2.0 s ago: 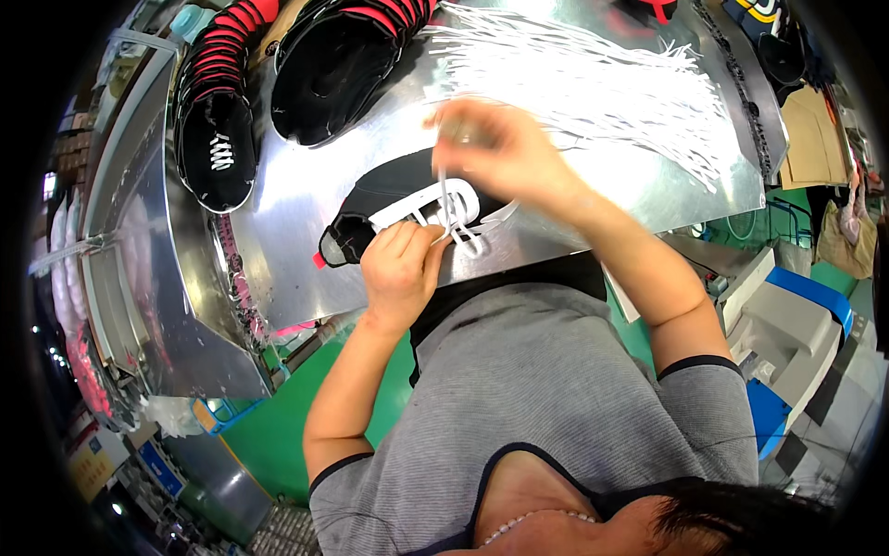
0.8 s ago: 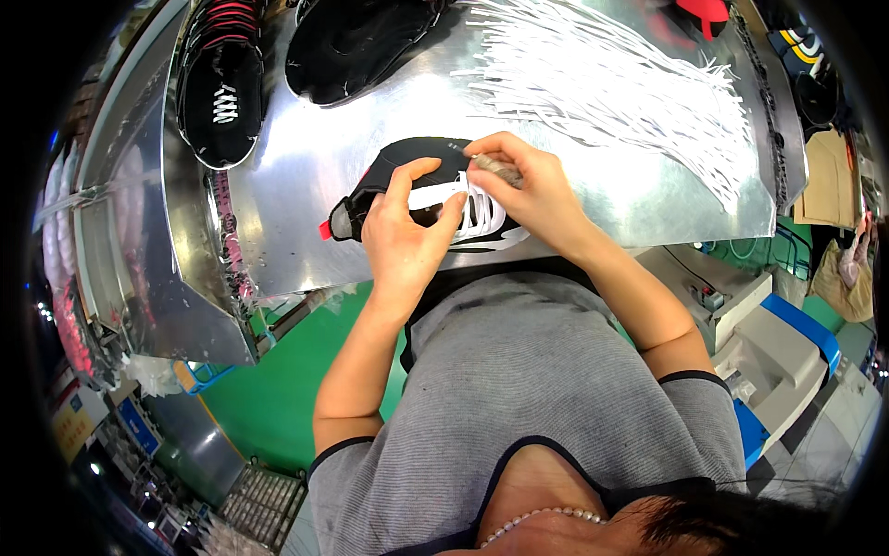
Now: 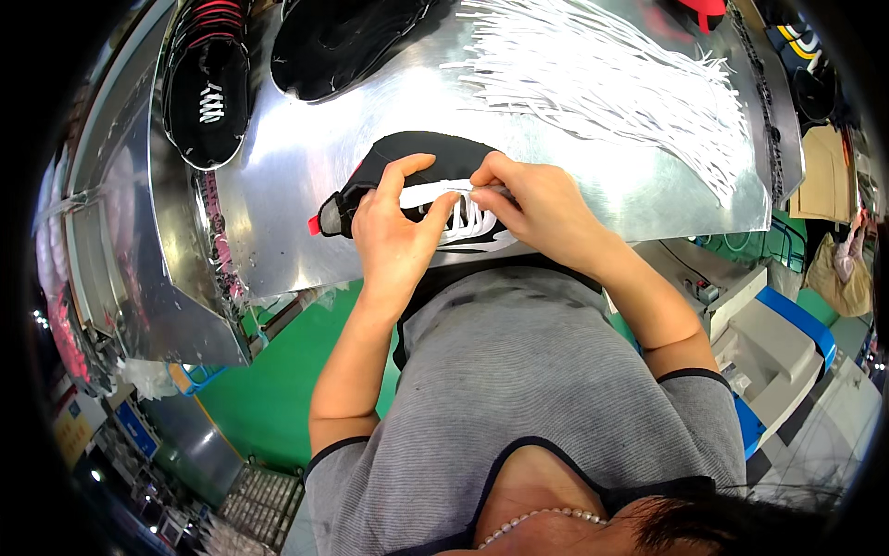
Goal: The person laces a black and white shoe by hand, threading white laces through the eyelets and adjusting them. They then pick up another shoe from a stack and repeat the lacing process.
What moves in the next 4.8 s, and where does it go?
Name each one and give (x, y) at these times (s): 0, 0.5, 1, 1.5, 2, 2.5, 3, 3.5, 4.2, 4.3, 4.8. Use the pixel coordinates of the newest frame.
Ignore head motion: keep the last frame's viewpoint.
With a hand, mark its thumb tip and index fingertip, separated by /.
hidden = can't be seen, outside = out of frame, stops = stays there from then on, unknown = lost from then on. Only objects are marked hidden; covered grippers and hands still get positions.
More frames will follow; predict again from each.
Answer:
black and white shoe upper: (428, 189) (422, 186) (432, 184) (433, 182) (433, 174) (427, 177) (429, 171) (438, 156) (424, 169) stops
small lacing awl: (492, 189) (460, 185) (470, 174) (480, 162) (491, 151) (472, 145) (455, 196) (461, 217) (467, 197) (471, 198) (484, 215)
white shoelace: (468, 215) (456, 213) (461, 213) (460, 206) (446, 188) (436, 198) (432, 206) (458, 168) (441, 167) (441, 166) (450, 166)
left hand: (451, 198)/(424, 165) (436, 191)/(419, 160) (453, 189)/(425, 155) (448, 190)/(425, 155) (422, 179)/(412, 141) (438, 209)/(421, 158) (441, 190)/(429, 149) (428, 168)/(419, 131) (443, 218)/(425, 198) (438, 214)/(422, 198) (440, 214)/(428, 193)
right hand: (476, 195)/(485, 186) (456, 188)/(464, 169) (462, 184)/(464, 155) (484, 178)/(481, 159) (495, 159)/(498, 146) (468, 151)/(466, 137) (456, 190)/(443, 183) (455, 220)/(439, 212) (436, 206)/(444, 212) (438, 206)/(446, 206) (472, 217)/(482, 212)

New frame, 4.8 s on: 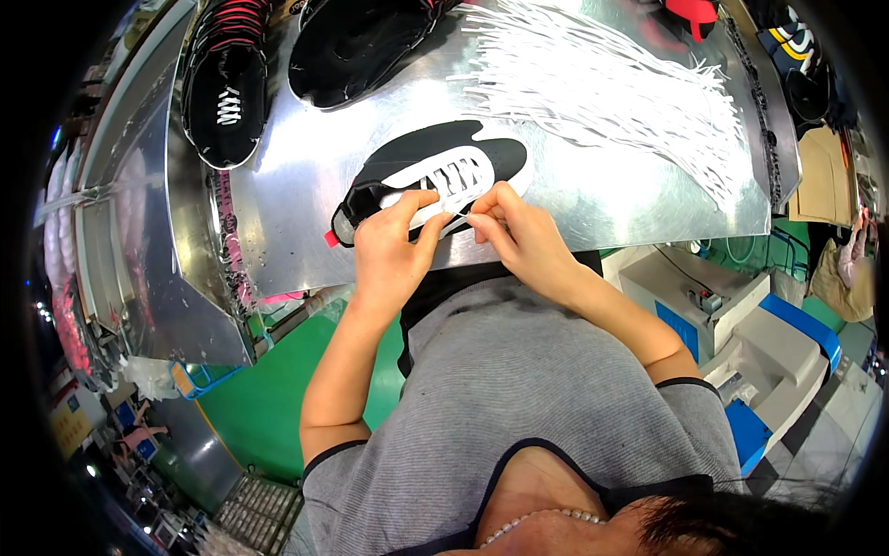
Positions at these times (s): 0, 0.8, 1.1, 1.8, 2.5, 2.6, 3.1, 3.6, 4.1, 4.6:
black and white shoe upper: (433, 175) (500, 237) (503, 251) (499, 239) (460, 213) (450, 202) (222, 117) (225, 87) stops
black and white shoe upper: (356, 50) (356, 50) (356, 50) (356, 50) (356, 50) (356, 50) (356, 50) (356, 50) (285, 88) (395, 177)
small lacing awl: (486, 218) hidden hidden hidden hidden hidden hidden hidden (546, 26) (583, 130)
white shoelace: (456, 178) (517, 264) (521, 278) (511, 240) (491, 209) (494, 197) (355, 127) (224, 84) stops
white shoelace: hidden hidden hidden hidden hidden hidden hidden hidden (505, 35) (534, 127)
left hand: (445, 218)/(433, 197) (469, 281)/(482, 267) (467, 302)/(483, 286) (473, 288)/(480, 265) (376, 227)/(348, 193) (369, 258)/(343, 226) (266, 117)/(254, 103) (267, 64)/(260, 43) (256, 127)/(243, 119) (503, 111)/(512, 93)
right hand: (475, 220)/(484, 216) (523, 262)/(506, 234) (532, 259)/(507, 245) (567, 189)/(539, 186) (542, 195)/(516, 189) (530, 191)/(502, 189) (553, 66)/(557, 51) (553, 59)/(560, 54) (506, 29)/(508, 35) (552, 158)/(548, 157)

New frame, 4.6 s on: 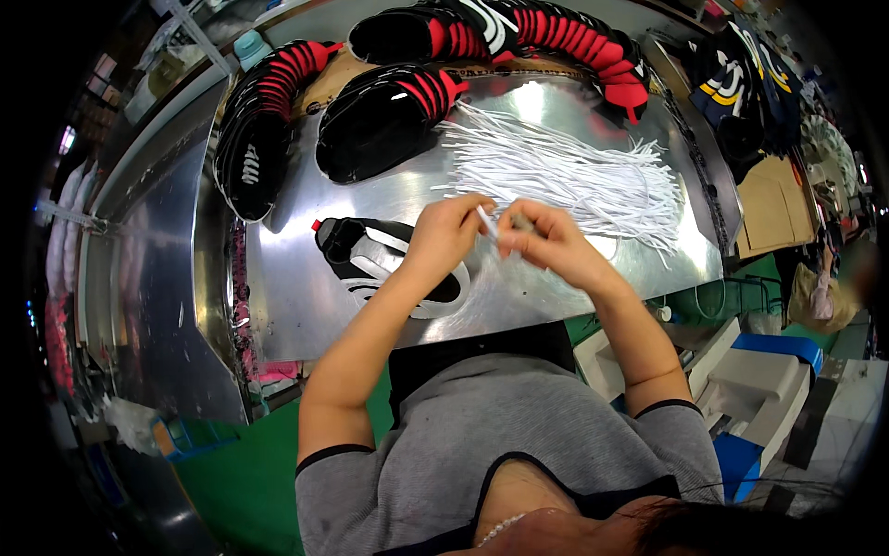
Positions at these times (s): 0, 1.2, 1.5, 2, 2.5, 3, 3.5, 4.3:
black and white shoe upper: (389, 264) (397, 265) (399, 264) (407, 271) (400, 294) (401, 270) (383, 248) (351, 255)
small lacing awl: (520, 222) (450, 268) (447, 279) (462, 276) (470, 256) (478, 238) (450, 196) (567, 237)
white shoelace: (489, 225) (427, 271) (420, 291) (432, 293) (432, 304) (431, 314) (430, 281) (380, 234)
left hand: (468, 214)/(475, 200) (397, 262)/(418, 262) (409, 268)/(423, 268) (419, 275)/(420, 268) (432, 289)/(430, 272) (405, 282)/(410, 278) (384, 288)/(379, 266) (424, 269)/(415, 272)
right hand: (499, 245)/(497, 245) (429, 270)/(426, 275) (427, 282)/(426, 286) (446, 280)/(451, 269) (437, 276)/(443, 265) (444, 256)/(449, 236) (430, 203)/(441, 192) (560, 245)/(558, 233)

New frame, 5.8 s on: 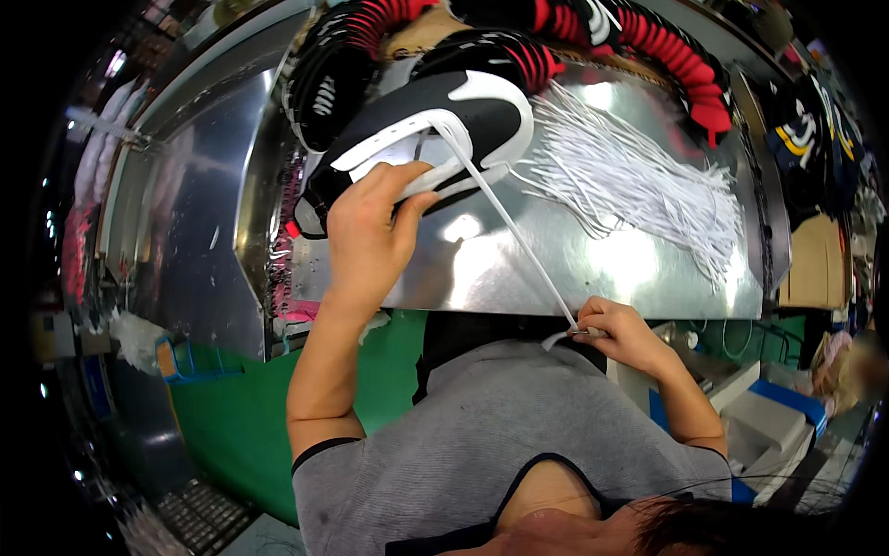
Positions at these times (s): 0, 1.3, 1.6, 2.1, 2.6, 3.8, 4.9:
black and white shoe upper: (417, 142) (489, 230) (492, 226) (489, 235) (480, 243) (510, 223) (505, 231)
small lacing awl: (594, 331) (540, 264) (529, 252) (604, 218) (561, 225) (592, 219) (557, 225)
white shoelace: (507, 222) (521, 227) (525, 223) (524, 280) (513, 299) (451, 233) (527, 260)
left hand: (432, 198)/(424, 177) (508, 236)/(495, 237) (506, 258)/(508, 241) (483, 272)/(492, 267) (498, 267)/(498, 262) (317, 201)/(320, 194) (518, 219)/(515, 242)
right hand: (576, 337)/(575, 332) (528, 262)/(533, 261) (522, 255)/(534, 247) (575, 236)/(583, 220) (525, 244)/(550, 218) (561, 225)/(582, 214) (534, 231)/(542, 213)

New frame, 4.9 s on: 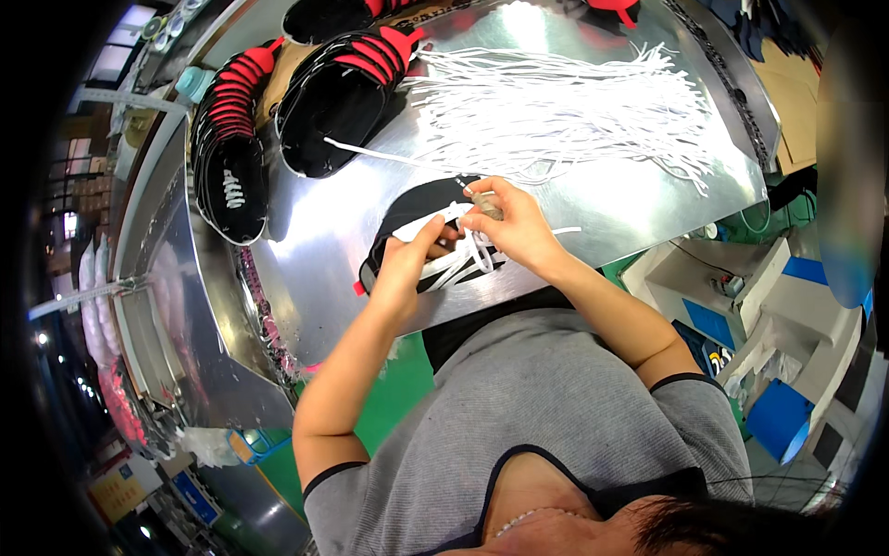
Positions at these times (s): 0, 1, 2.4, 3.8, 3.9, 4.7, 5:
black and white shoe upper: (433, 236) (434, 240) (427, 245) (434, 251) (435, 251) (445, 272) (449, 270)
small lacing awl: (486, 203) hidden (482, 231) (498, 255) (496, 254) (473, 251) (471, 274)
white shoelace: (469, 253) (471, 276) (453, 244) (459, 252) (453, 264) (472, 286) (468, 287)
left hand: (440, 218)/(453, 238) (453, 247)/(455, 242) (445, 271)/(424, 269) (449, 279)/(438, 275) (456, 283)/(444, 282) (466, 304)/(459, 304) (467, 304)/(462, 304)
right hand: (463, 221)/(466, 197) (461, 245)/(469, 235) (470, 237)/(467, 217) (481, 264)/(479, 248) (469, 261)/(461, 249) (461, 258)/(454, 246) (468, 285)/(455, 268)

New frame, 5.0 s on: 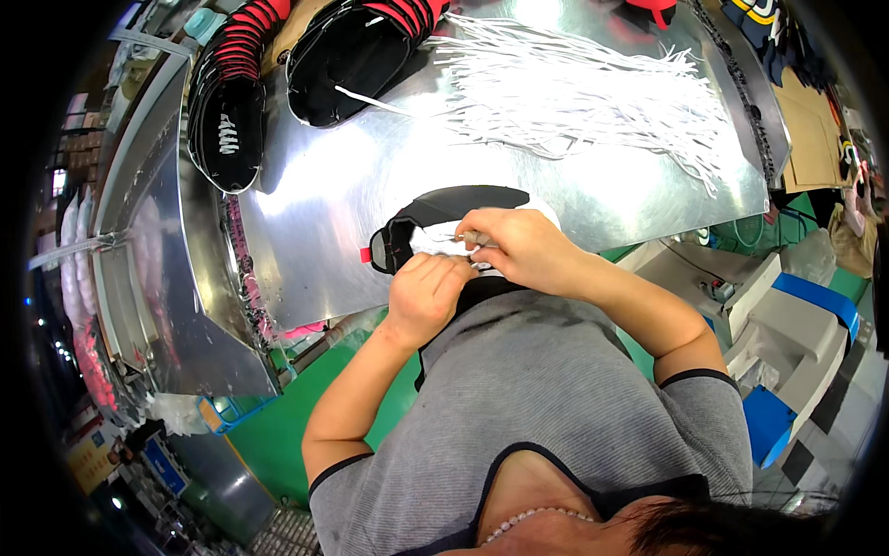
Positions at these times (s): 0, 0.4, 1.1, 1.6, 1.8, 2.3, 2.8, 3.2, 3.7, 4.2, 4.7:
black and white shoe upper: (456, 234) (453, 234) (453, 228) (448, 226) (450, 214) (460, 207) (448, 190) (445, 190) (432, 202) (434, 202) (440, 200)
small lacing awl: (479, 239) (488, 222) (492, 199) (495, 220) (505, 211) (528, 189) (516, 266) (521, 210) (504, 214) (498, 181) (512, 227)
white shoelace: (475, 253) (485, 255) (484, 245) (476, 244) (467, 251) (489, 213) (484, 216) (474, 188) (461, 198) (468, 185) (466, 185)
left hand: (471, 272)/(466, 271) (476, 272)/(469, 272) (466, 227)/(436, 203) (458, 231)/(435, 204) (458, 236)/(444, 202) (448, 209)/(435, 183) (462, 214)/(455, 206) (473, 223)/(464, 215) (448, 220)/(443, 208) (466, 228)/(448, 212) (468, 225)/(451, 217)
right hand: (475, 251)/(463, 231) (485, 227)/(478, 209) (470, 212)/(471, 197) (487, 227)/(495, 215) (466, 227)/(471, 210) (511, 214)/(525, 188) (523, 297)/(514, 284) (497, 218)/(499, 214) (484, 228)/(480, 223) (478, 186)/(483, 169) (499, 229)/(503, 221)

